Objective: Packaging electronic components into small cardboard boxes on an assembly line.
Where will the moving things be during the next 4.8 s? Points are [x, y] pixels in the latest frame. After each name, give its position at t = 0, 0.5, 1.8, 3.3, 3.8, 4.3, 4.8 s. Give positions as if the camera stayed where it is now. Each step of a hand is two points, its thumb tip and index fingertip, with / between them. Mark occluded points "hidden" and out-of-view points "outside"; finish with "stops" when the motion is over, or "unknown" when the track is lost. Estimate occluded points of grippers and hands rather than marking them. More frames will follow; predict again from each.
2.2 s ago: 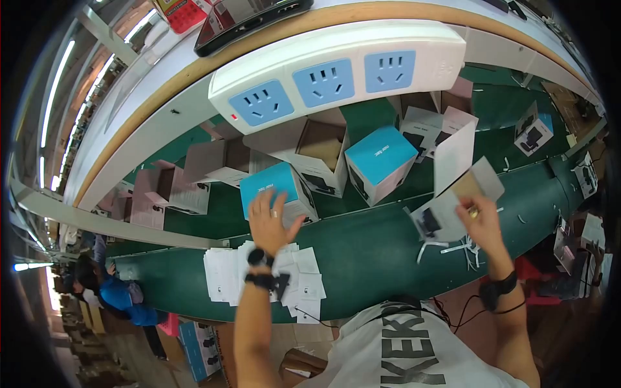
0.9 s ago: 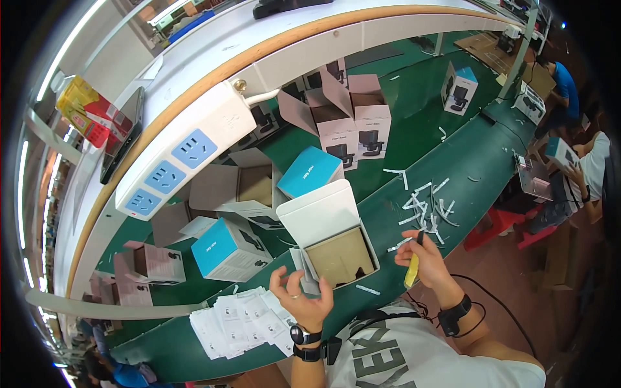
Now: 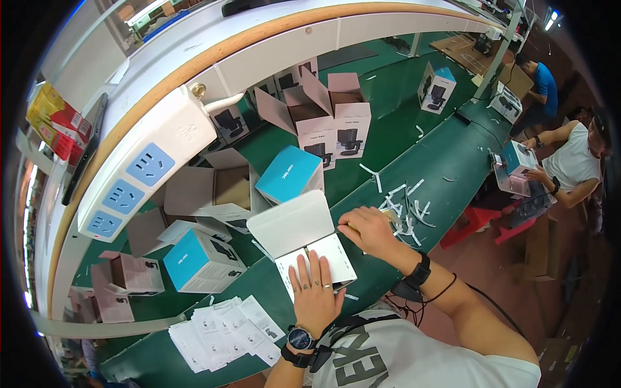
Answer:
teal-lidded product box: [312, 264] hidden [311, 257] [320, 273] [318, 276] [316, 275] [309, 264]
yellow utility knife: [386, 217] [385, 210] [348, 235] [373, 267] [305, 281] [305, 278] [403, 196]
white tape backing strip: hidden hidden hidden [324, 293] [324, 296] [322, 295] [384, 241]
right hand: [342, 228]/[345, 225] [342, 233]/[346, 231] [303, 262]/[302, 256] [363, 289]/[355, 282] [297, 298]/[295, 291] [297, 294]/[293, 290] [395, 194]/[390, 183]

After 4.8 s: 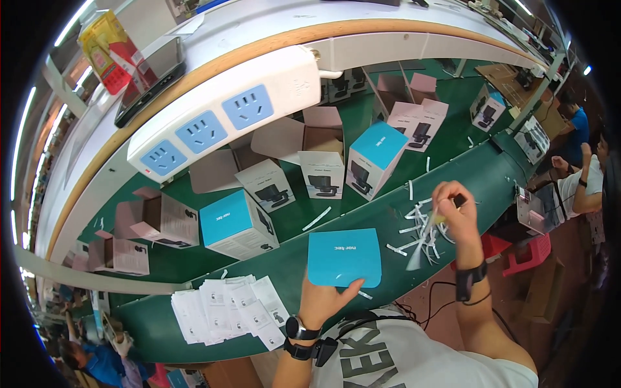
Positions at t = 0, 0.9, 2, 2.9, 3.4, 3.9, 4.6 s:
teal-lidded product box: [343, 259] [335, 253] [350, 255] [321, 206] [315, 202] [325, 199] [332, 194]
yellow utility knife: [443, 212] [383, 276] hidden [451, 136] [457, 122] [461, 111] hidden
teal-lidded product box: [424, 118] [424, 118] [424, 118] [424, 118] [459, 95] [480, 93] [478, 81]
teal-lidded product box: [400, 113] [400, 113] [400, 113] [400, 113] [400, 113] [400, 113] [471, 84]
left hand: [360, 287]/[350, 266] [322, 286]/[315, 270] [360, 287]/[359, 246] [329, 227]/[315, 182] [324, 220]/[312, 188] [329, 213]/[316, 181] [340, 205]/[328, 175]
right hand: [437, 209]/[434, 198] [369, 274]/[369, 259] [375, 284]/[375, 267] [448, 137]/[447, 126] [437, 115]/[439, 111] [461, 116]/[458, 110] [443, 112]/[436, 104]

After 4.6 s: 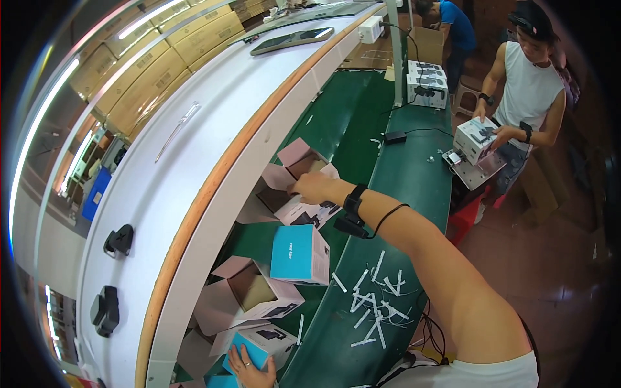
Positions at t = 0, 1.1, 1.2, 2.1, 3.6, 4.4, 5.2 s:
teal-lidded product box: [259, 350] [260, 345] [261, 344] [275, 320] [265, 325] [254, 361] [256, 340]
yellow utility knife: hidden [363, 145] [395, 150] [438, 219] hidden hidden hidden
teal-lidded product box: [310, 167] [385, 174] [402, 174] [420, 176] [408, 155] stops
teal-lidded product box: [296, 206] [349, 188] [358, 185] [385, 206] [392, 193] stops
teal-lidded product box: [260, 294] [260, 294] [260, 294] [260, 294] [260, 294] [260, 294] [292, 267]
left hand: [271, 357]/[243, 344] [271, 354]/[242, 342] [269, 353]/[241, 341] [385, 272]/[369, 258] [289, 350]/[268, 358] [304, 350]/[277, 369] [251, 311]/[240, 309]
right hand: [304, 198]/[292, 193] [362, 154]/[365, 149] [388, 160]/[393, 155] [436, 197]/[433, 186] [305, 314]/[293, 298] [249, 337]/[238, 332] [299, 267]/[292, 235]

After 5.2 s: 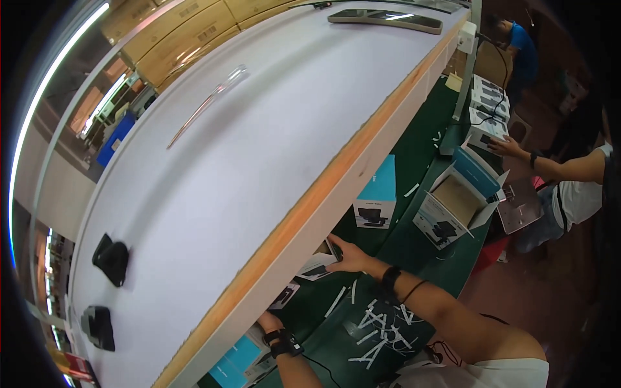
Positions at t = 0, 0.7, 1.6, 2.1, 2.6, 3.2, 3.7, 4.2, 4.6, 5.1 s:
yellow utility knife: hidden hidden [431, 316] [360, 380] outside outside outside outside outside outside
teal-lidded product box: [316, 262] [338, 270] [410, 265] stops
teal-lidded product box: [283, 294] [283, 294] [283, 294] [283, 294] [210, 345] outside outside stops
left hand: [264, 301]/[252, 295] [333, 332]/[322, 322] [410, 314]/[400, 301] outside [203, 364]/[189, 352] outside outside outside outside outside
right hand: [327, 267]/[326, 232] [374, 272]/[356, 246] [434, 297]/[433, 299] [364, 367]/[361, 365] outside outside/[263, 387] outside [341, 384]/[340, 379] outside/[339, 386] outside

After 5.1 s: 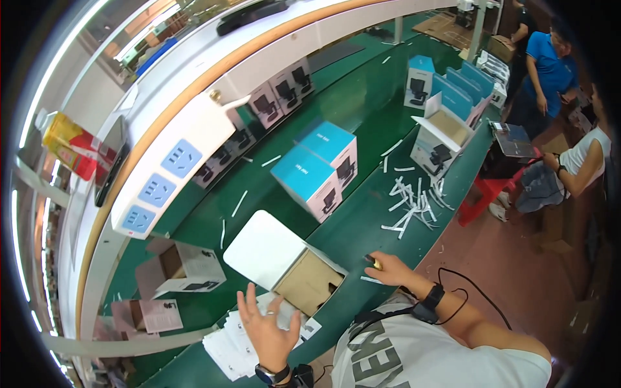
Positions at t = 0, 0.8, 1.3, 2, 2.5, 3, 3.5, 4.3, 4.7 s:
yellow utility knife: [374, 262] [316, 258] [324, 255] [337, 250] [331, 251] [324, 250] [335, 254] [315, 263] [309, 265]
teal-lidded product box: [307, 281] [297, 257] [314, 273] [305, 286] [306, 288] [307, 288] [308, 287] [300, 287] [295, 287]
left hand: [283, 319]/[261, 294] [299, 301]/[270, 286] [335, 295]/[301, 272] [342, 301]/[307, 278] [343, 301]/[309, 278] [343, 301]/[309, 278] [343, 300]/[310, 279] [328, 314]/[318, 298] [326, 313]/[316, 300]
right hand: [367, 271]/[367, 260] [302, 269]/[306, 256] [319, 258]/[320, 257] [326, 260]/[328, 253] [319, 261]/[321, 254] [314, 263]/[322, 254] [326, 263]/[331, 261] [283, 292]/[281, 289] [278, 297]/[276, 294]

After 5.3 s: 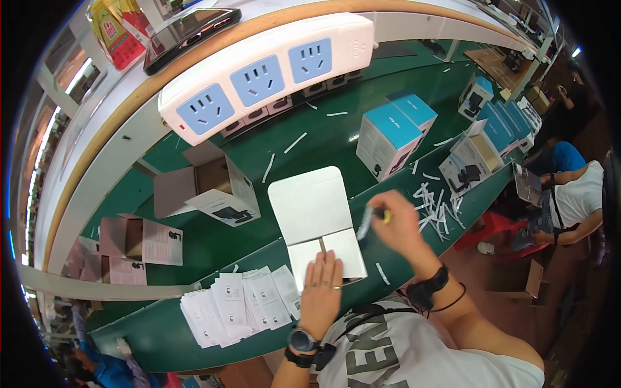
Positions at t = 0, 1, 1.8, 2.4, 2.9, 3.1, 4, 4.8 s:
yellow utility knife: [383, 214] [295, 271] [302, 288] [350, 290] [342, 291] [343, 297] [327, 287] [379, 285]
teal-lidded product box: [325, 255] [315, 273] [313, 271] [297, 274] [295, 271] [296, 270] [284, 273] [314, 165]
white tape backing strip: [365, 223] [315, 246] [315, 246] [315, 246] [315, 246] [315, 246] [315, 246] hidden
white tape backing strip: hidden [318, 290] [293, 295] [365, 256] stops
left hand: [331, 286]/[333, 263] [324, 301]/[319, 281] [323, 305]/[319, 284] [292, 306]/[267, 277] [285, 307]/[277, 292] [289, 301]/[280, 280] [289, 304]/[272, 264] [312, 164]/[299, 140]
right hand: [371, 220]/[373, 208] [283, 288]/[281, 280] [300, 295]/[289, 292] [338, 299]/[330, 270] [334, 291]/[329, 277] [337, 292]/[328, 276] [312, 296]/[306, 277] [379, 269]/[378, 263]

